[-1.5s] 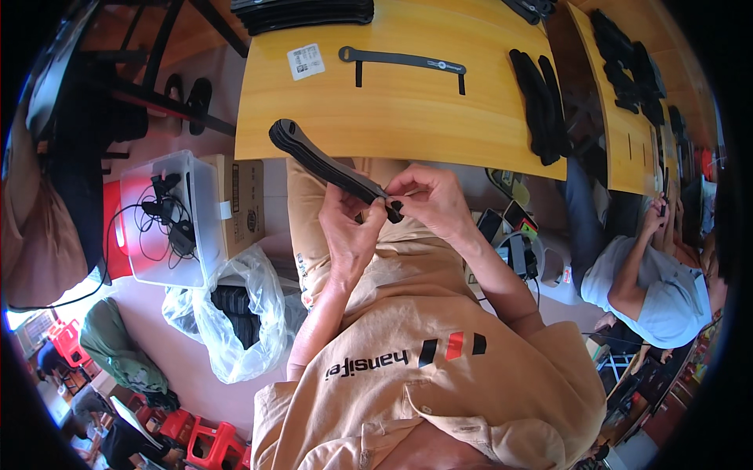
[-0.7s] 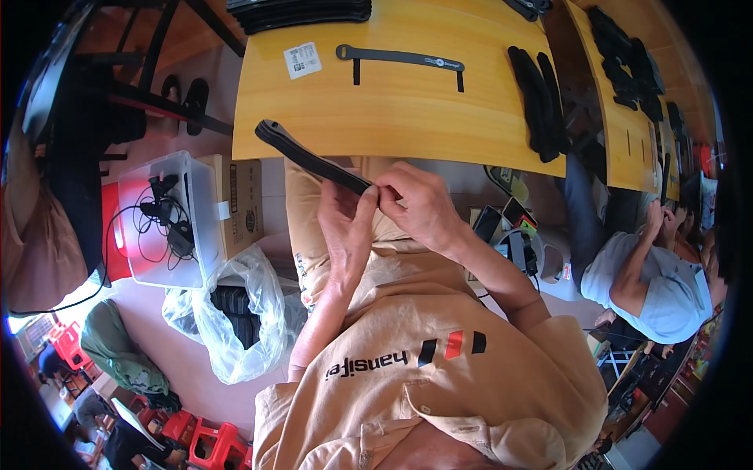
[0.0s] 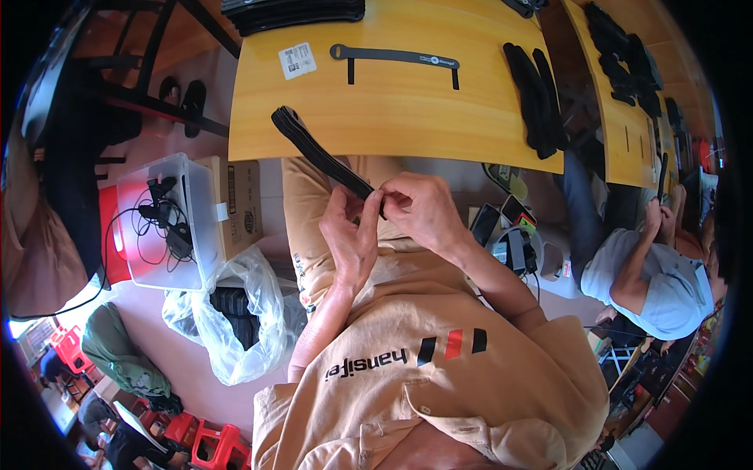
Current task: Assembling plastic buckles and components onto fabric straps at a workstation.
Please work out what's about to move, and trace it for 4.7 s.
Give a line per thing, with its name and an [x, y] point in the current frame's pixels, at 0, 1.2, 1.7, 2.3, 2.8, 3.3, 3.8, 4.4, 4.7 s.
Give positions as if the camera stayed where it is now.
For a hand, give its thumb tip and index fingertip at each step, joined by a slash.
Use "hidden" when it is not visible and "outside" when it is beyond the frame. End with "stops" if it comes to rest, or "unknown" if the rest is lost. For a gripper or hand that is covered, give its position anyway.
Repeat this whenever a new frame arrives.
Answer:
stack of dark gray straps: [326, 163] [309, 173] [311, 169] [312, 168] [308, 168] [314, 171] [325, 167] stops
left hand: [375, 192]/[366, 196] [363, 192]/[358, 188] [375, 199]/[366, 189] [371, 200]/[366, 187] [367, 198]/[360, 184] [365, 199]/[364, 184] [374, 207]/[369, 183] [369, 207]/[368, 185] [364, 208]/[369, 187]
right hand: [390, 197]/[386, 192] [389, 199]/[384, 195] [388, 202]/[386, 197] [390, 204]/[387, 197] [393, 209]/[389, 201] [394, 208]/[389, 202] [398, 210]/[389, 206] [395, 213]/[387, 207] [392, 215]/[385, 208]

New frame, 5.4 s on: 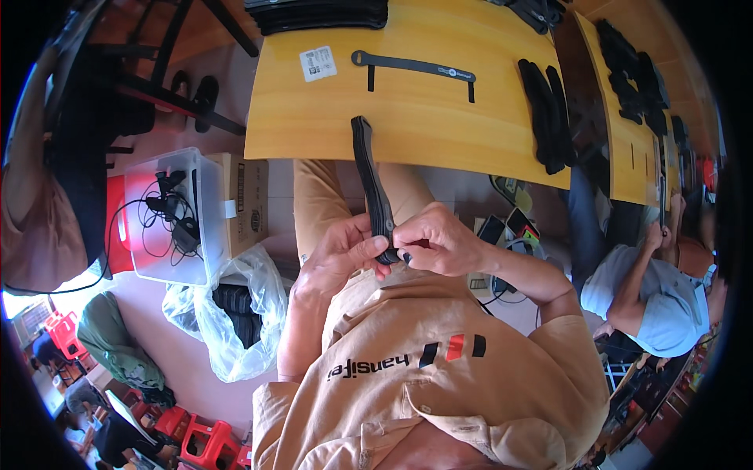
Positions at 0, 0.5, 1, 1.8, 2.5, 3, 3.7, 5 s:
stack of dark gray straps: [373, 190] [363, 176] [376, 199] [394, 217] [255, 199] [283, 97] stops
single gray strap with white logo: hidden hidden hidden hidden [565, 186] [516, 148] [416, 134] [414, 78]
left hand: [382, 237]/[393, 233] [380, 220]/[390, 231] [376, 239]/[392, 274] [373, 261]/[369, 296] [244, 265]/[270, 291] [280, 144]/[309, 186] [365, 139]/[362, 141] [355, 68]/[350, 70]
right hand: [408, 251]/[426, 249] [395, 241]/[400, 238] [404, 244]/[417, 255] [406, 235]/[409, 242] [632, 101]/[617, 117] [582, 149]/[571, 140] [480, 138]/[478, 126] [477, 99]/[480, 89]

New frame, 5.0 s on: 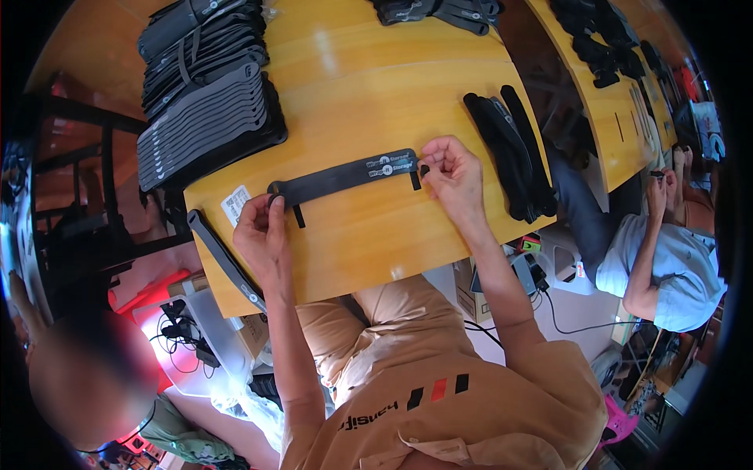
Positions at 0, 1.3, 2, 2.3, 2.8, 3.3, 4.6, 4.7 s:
single gray strap with white logo: [344, 180] [342, 178] [344, 179] [344, 179] [342, 176] [341, 175] [322, 194] [322, 212]
left hand: [278, 198]/[274, 199] [277, 195]/[273, 196] [277, 194]/[273, 197] [277, 193]/[273, 197] [280, 187]/[272, 190] [272, 184]/[262, 185] [329, 206]/[278, 181] [291, 243]/[256, 221]
right hand: [424, 166]/[424, 154] [421, 162]/[428, 151] [419, 160]/[426, 153] [417, 160]/[425, 155] [416, 154]/[422, 150] [411, 147]/[418, 145] [389, 190]/[394, 148] [393, 197]/[398, 159]

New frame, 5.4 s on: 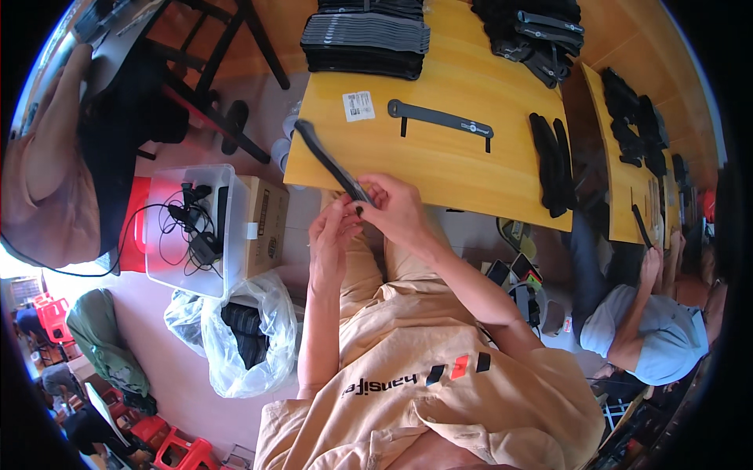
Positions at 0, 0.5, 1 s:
stack of dark gray straps: [333, 166] [353, 188] [349, 183]
left hand: [336, 203]/[348, 200] [376, 206]/[383, 203] [397, 220]/[387, 205]
right hand: [357, 205]/[359, 182] [413, 232]/[407, 222] [415, 240]/[413, 231]

